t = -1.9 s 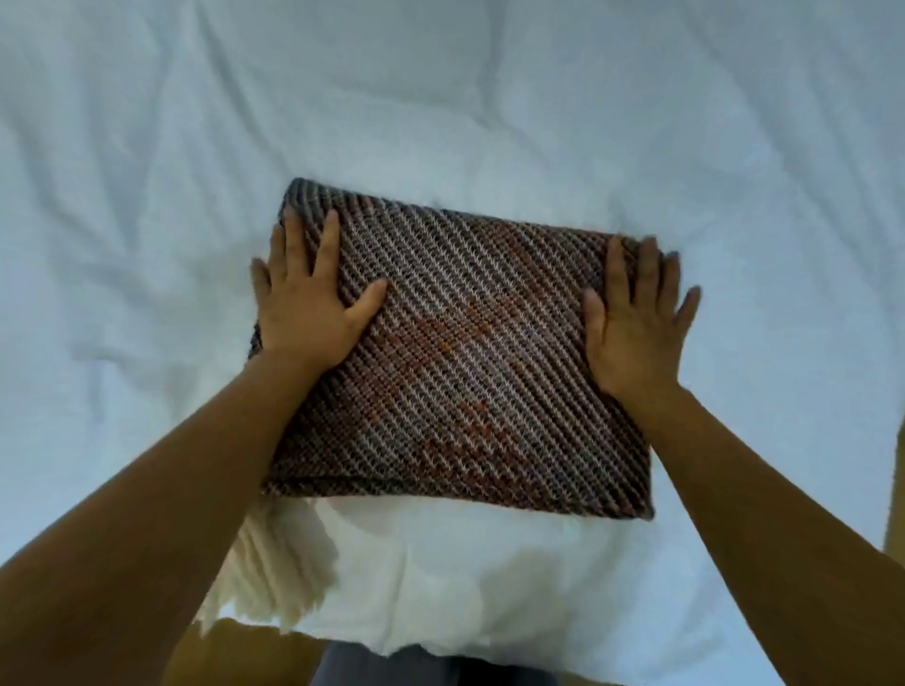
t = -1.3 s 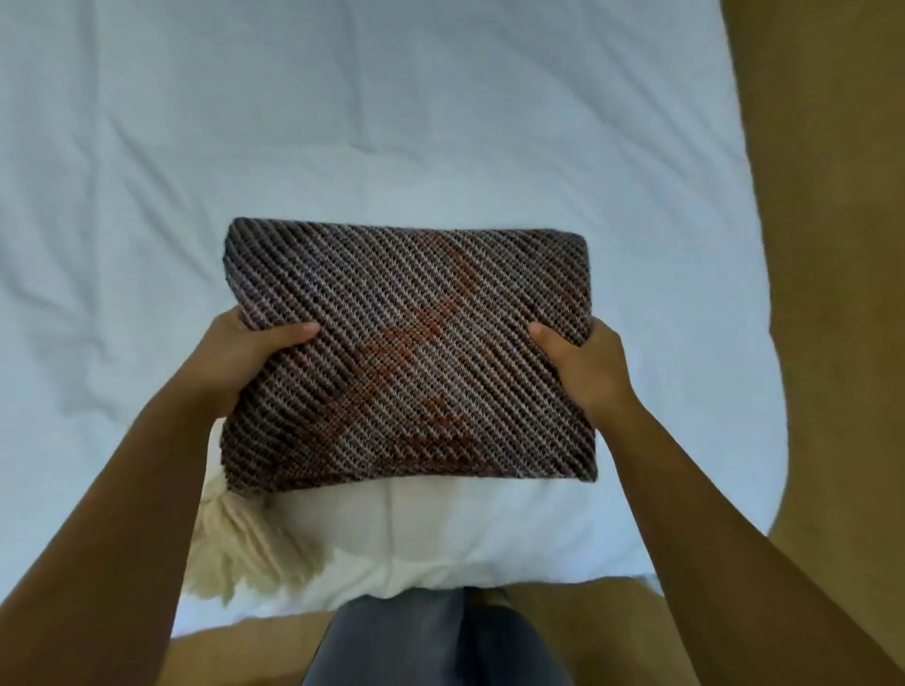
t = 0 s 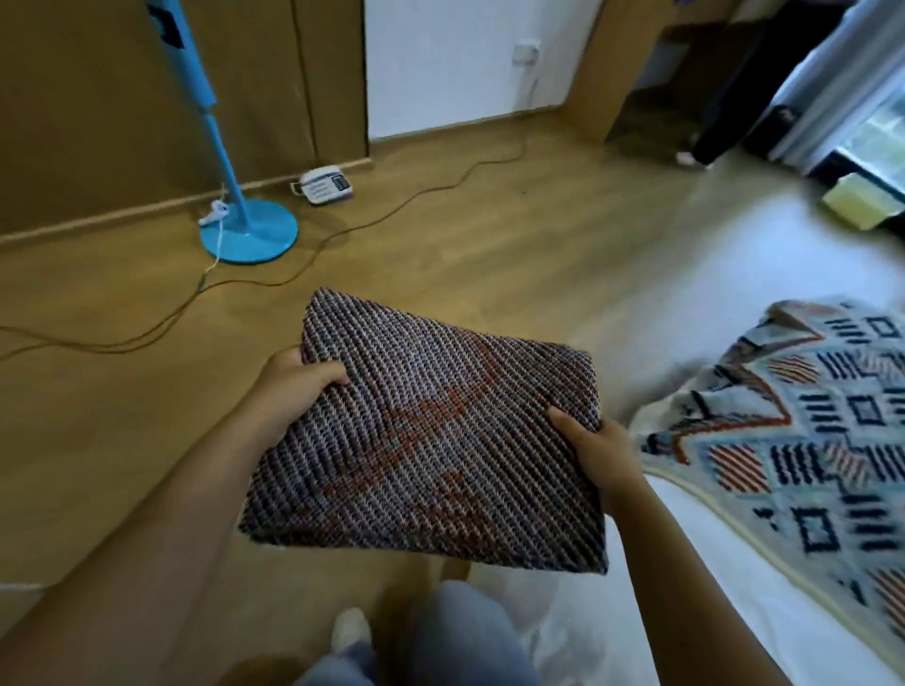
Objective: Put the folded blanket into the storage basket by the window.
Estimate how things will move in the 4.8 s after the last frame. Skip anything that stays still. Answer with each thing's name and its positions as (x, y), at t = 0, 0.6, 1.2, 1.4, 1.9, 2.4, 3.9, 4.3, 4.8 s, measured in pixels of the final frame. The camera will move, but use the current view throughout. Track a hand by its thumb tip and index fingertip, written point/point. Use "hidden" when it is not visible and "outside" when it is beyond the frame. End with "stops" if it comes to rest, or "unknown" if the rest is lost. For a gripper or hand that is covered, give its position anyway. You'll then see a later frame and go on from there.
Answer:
folded dark brown knitted blanket: (434, 441) (617, 255) (700, 177) (740, 172) (827, 141) (886, 118) outside outside outside
left hand: (350, 367)/(346, 358) (574, 195)/(571, 188) (677, 134)/(668, 133) (720, 134)/(713, 134) (804, 114)/(796, 114) (866, 98)/(859, 99) outside outside (883, 178)/(880, 177)
right hand: (547, 410)/(553, 409) (700, 261)/(700, 271) (768, 188)/(767, 204) (805, 187)/(803, 205) (881, 154)/(878, 163) outside outside outside outside

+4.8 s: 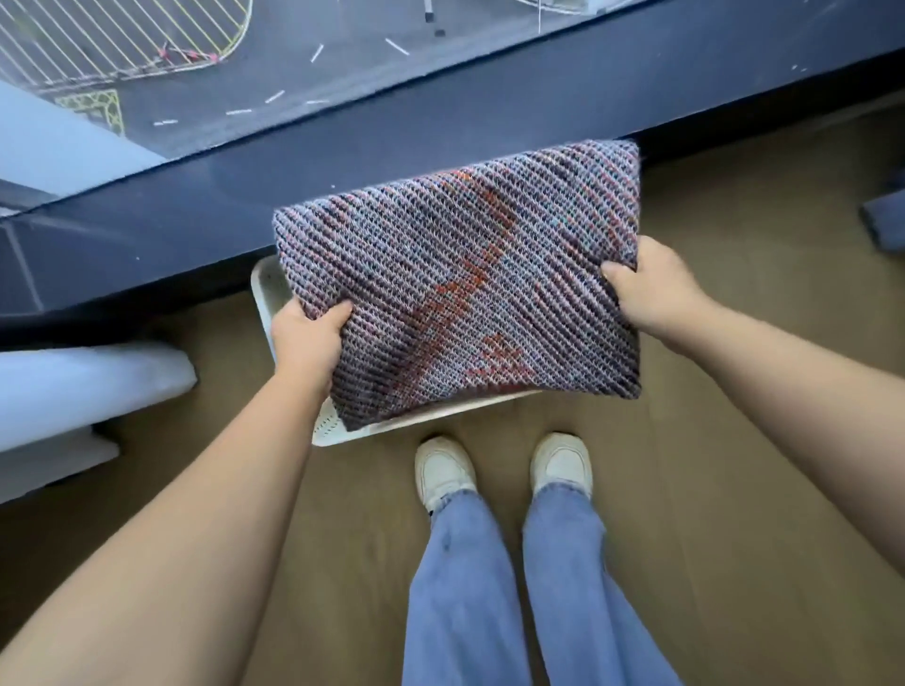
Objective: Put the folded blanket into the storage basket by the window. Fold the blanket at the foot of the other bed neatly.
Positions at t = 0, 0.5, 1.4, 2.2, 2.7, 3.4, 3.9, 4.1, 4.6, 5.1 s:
folded dark brown knitted blanket: (471, 283) (409, 313) (375, 343) hidden hidden hidden hidden hidden hidden hidden
left hand: (351, 302)/(336, 286) (321, 332)/(307, 343) (514, 377)/(479, 283) unknown
right hand: (607, 259)/(605, 258) (528, 292)/(524, 287) (643, 387)/(659, 324) unknown

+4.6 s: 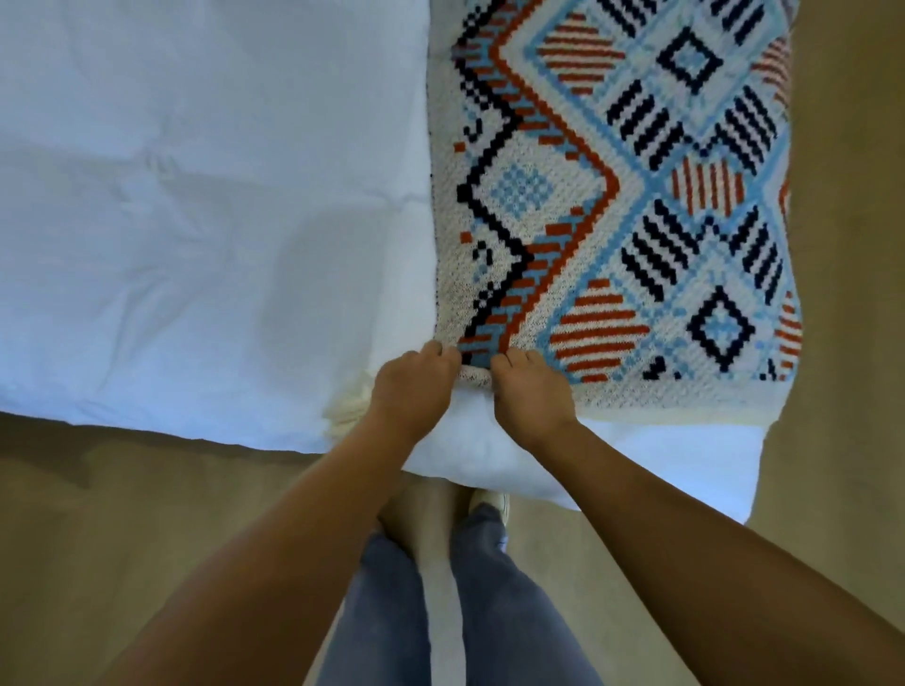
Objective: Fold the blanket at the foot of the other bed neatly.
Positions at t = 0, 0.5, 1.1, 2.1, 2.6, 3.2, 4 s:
blue and orange patterned tasseled blanket: (665, 99) (580, 102) (533, 130) (603, 163) (632, 108) (582, 23) outside
left hand: (440, 365)/(445, 353) (195, 350)/(204, 340) (249, 393)/(267, 323) (570, 474)/(565, 412) (548, 355)/(529, 334) (369, 30)/(358, 37) outside
right hand: (502, 378)/(496, 364) (287, 377)/(280, 360) (304, 397)/(303, 353) (674, 497)/(666, 465) (599, 367)/(607, 353) (429, 51)/(442, 69) outside

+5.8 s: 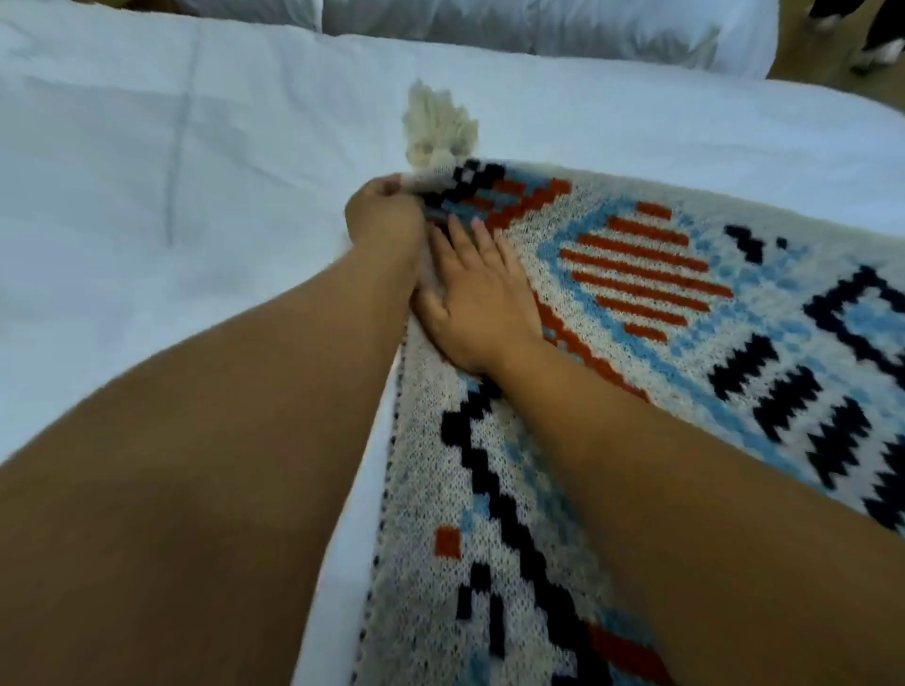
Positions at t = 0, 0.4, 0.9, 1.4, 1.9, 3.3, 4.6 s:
blue and orange patterned tasseled blanket: (721, 438) (696, 427) outside hidden hidden hidden hidden
left hand: (416, 201)/(421, 176) (447, 244)/(416, 211) (410, 431)/(384, 383) outside unknown
right hand: (414, 267)/(434, 208) (431, 282)/(456, 229) (406, 457)/(429, 388) outside unknown

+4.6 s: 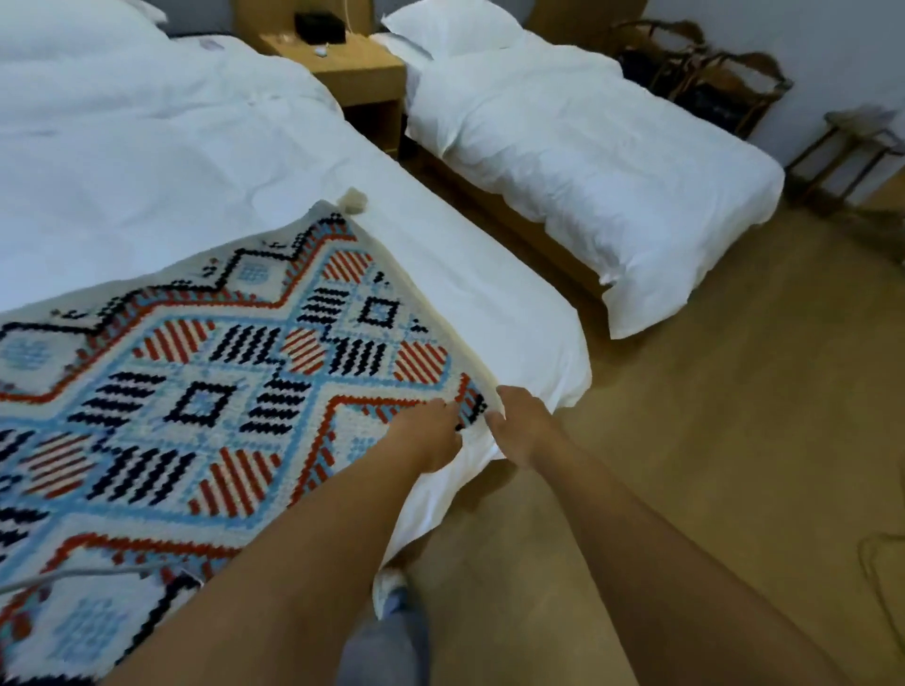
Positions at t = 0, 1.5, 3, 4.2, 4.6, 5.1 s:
blue and orange patterned tasseled blanket: (205, 403) (330, 381) (53, 524) outside outside outside
left hand: (458, 427)/(449, 412) (431, 370)/(432, 365) outside outside outside outside
right hand: (485, 406)/(493, 393) (411, 305)/(414, 305) outside outside outside outside

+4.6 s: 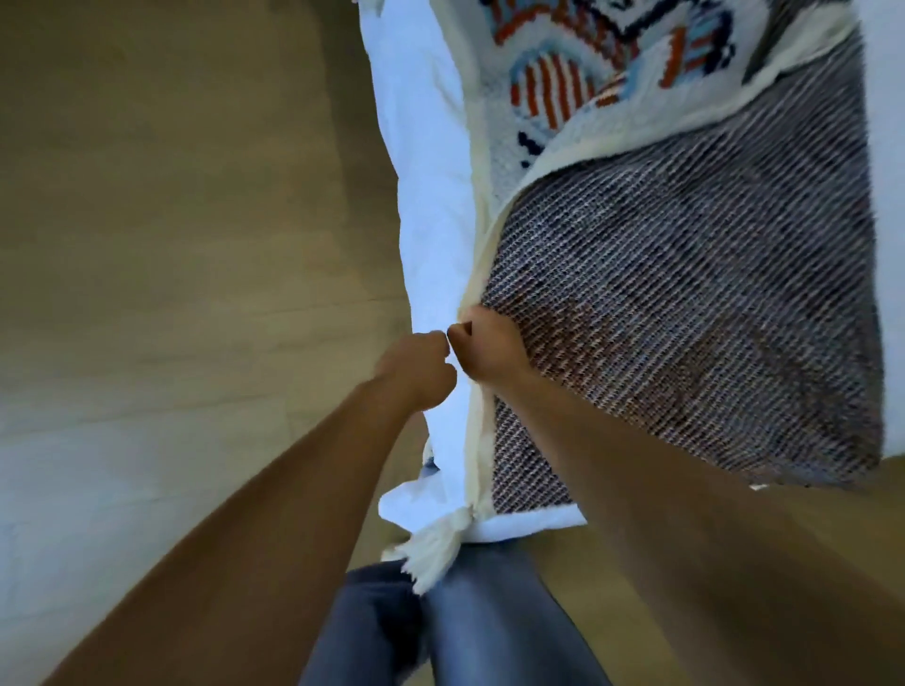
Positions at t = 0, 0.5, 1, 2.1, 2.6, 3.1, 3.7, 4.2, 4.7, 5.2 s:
blue and orange patterned tasseled blanket: (679, 240) (656, 274) (631, 256) (661, 214) (655, 184) (647, 114) (638, 132) (646, 206) stops
left hand: (439, 360)/(443, 344) (429, 384)/(436, 377) (473, 373)/(482, 367) (603, 30)/(598, 38) outside outside outside (450, 102)/(486, 111) (446, 125)/(483, 133) (486, 155)/(507, 171)
right hand: (463, 328)/(471, 341) (462, 410)/(487, 413) (476, 439)/(484, 434) (642, 51)/(667, 76) (453, 44)/(467, 12) (403, 29)/(426, 17) (399, 39)/(427, 13) (454, 200)/(474, 190) (458, 205)/(474, 204) (466, 266)/(481, 253)

